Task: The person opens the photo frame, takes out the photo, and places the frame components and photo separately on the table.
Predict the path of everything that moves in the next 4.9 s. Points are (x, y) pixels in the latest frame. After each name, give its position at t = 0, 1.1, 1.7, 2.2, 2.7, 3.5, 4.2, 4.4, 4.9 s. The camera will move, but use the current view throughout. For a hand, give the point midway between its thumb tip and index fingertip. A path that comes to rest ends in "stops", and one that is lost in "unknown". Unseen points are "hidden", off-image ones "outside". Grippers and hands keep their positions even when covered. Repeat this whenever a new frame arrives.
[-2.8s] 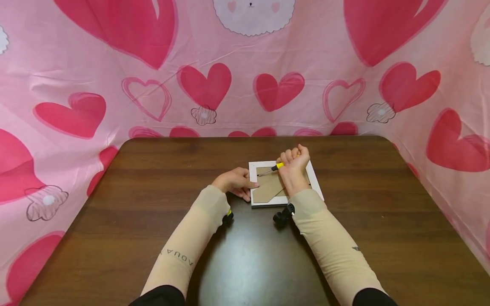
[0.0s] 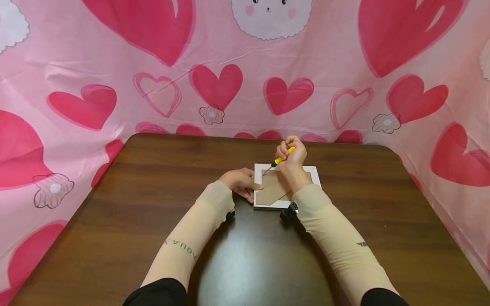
yellow-handled screwdriver: (279, 160) (278, 165) (270, 162) (262, 149) (255, 149) (272, 159) hidden hidden hidden
right hand: (289, 143) (291, 150) (276, 145) (261, 145) (253, 144) (271, 137) (259, 145) stops

